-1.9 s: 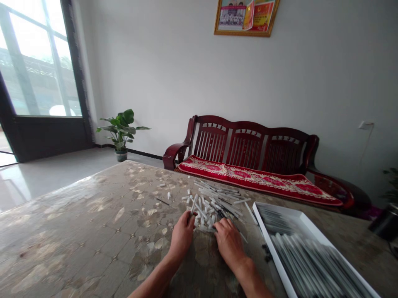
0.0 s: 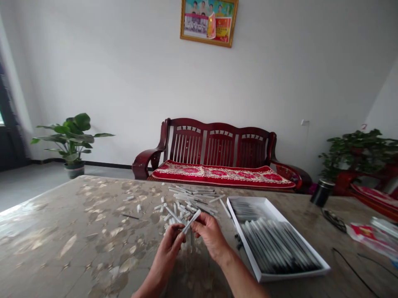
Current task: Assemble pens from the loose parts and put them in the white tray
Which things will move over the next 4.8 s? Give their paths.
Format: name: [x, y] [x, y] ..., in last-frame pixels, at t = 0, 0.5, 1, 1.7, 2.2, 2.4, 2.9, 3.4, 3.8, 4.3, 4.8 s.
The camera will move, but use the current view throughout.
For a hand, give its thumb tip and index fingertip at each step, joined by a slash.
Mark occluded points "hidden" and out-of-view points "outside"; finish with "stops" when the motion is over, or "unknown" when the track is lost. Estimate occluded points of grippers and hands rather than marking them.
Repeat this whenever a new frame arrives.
translucent white pen: [190, 223] [246, 211] [279, 233] hidden hidden hidden hidden hidden hidden hidden hidden
translucent white pen: hidden hidden hidden hidden hidden hidden [173, 213] [185, 228] [181, 216] [167, 229] [170, 229]
left hand: [184, 231]/[185, 228] [181, 227]/[178, 224] [170, 221]/[167, 220] [168, 222]/[169, 221] [166, 220]/[166, 220] [171, 219]/[174, 222] [174, 223]/[177, 229] [184, 235]/[184, 240] [173, 222]/[168, 215] [173, 226]/[175, 227] [179, 225]/[177, 229]
right hand: [188, 223]/[189, 223] [242, 200]/[244, 207] [277, 227]/[280, 230] [202, 220]/[200, 221] [184, 219]/[185, 221] [183, 228]/[182, 233] [191, 224]/[189, 228] [189, 223]/[187, 223] [198, 213]/[197, 214] [239, 224]/[232, 223] [240, 225]/[235, 230]

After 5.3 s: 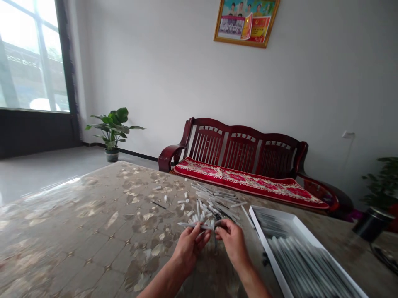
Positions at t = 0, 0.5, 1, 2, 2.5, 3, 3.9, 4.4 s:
bunch of small black end plugs: [266, 259] [266, 259] [266, 259] [255, 256] [250, 255] [243, 260] hidden hidden
right hand: [216, 226]/[215, 226] [214, 230]/[214, 227] [218, 228]/[212, 222] [258, 245]/[251, 241] [256, 248]/[247, 239] outside/[247, 266] [234, 266]/[232, 242] [228, 233]/[225, 224]

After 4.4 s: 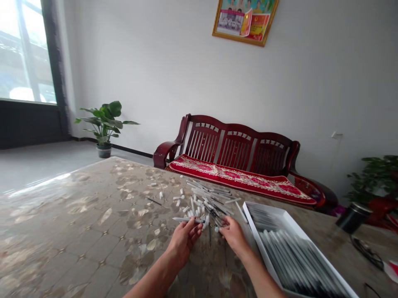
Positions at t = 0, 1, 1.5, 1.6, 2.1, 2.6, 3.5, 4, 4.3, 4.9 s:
translucent white pen: [188, 219] [185, 212] [182, 215] [181, 213] [185, 202] [198, 208] [211, 219] [209, 222] [211, 219] [231, 211]
left hand: [195, 218]/[194, 219] [196, 214]/[193, 215] [188, 214]/[187, 215] [188, 213]/[186, 214] [193, 212]/[192, 209] [196, 218]/[197, 212] [199, 227]/[206, 219] [196, 229]/[206, 222] [199, 227]/[203, 222] [199, 220]/[195, 207]
right hand: [222, 228]/[219, 220] [222, 226]/[213, 225] [216, 225]/[210, 222] [218, 225]/[212, 218] [208, 228]/[200, 226] [215, 219]/[212, 216] [220, 214]/[220, 215] [217, 219]/[218, 220] [210, 220]/[210, 222] [235, 205]/[235, 209]

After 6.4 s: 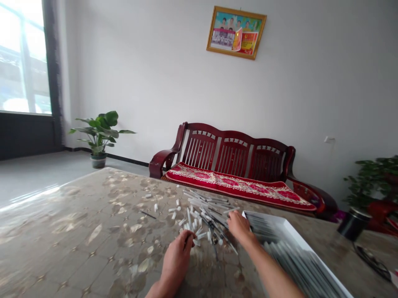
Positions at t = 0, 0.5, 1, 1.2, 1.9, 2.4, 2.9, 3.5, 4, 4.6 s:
translucent white pen: hidden hidden [182, 231] [183, 230] [175, 229] [177, 230] [191, 238] [185, 235] stops
thin black ink refill: hidden hidden hidden [228, 242] [206, 240] [206, 242] [209, 243] hidden hidden hidden
left hand: [192, 236]/[196, 241] [197, 238]/[200, 239] [190, 226]/[190, 232] [195, 230]/[189, 230] [182, 227]/[181, 228] [184, 228]/[182, 229] [200, 236]/[195, 238] [192, 233]/[190, 234] stops
right hand: [229, 221]/[226, 219] [227, 227]/[224, 226] [232, 245]/[231, 239] [236, 246]/[233, 243] [220, 248]/[217, 249] [220, 249]/[215, 250] [217, 236]/[210, 240] [217, 236]/[213, 240] [208, 229]/[208, 229] [204, 233]/[204, 233]

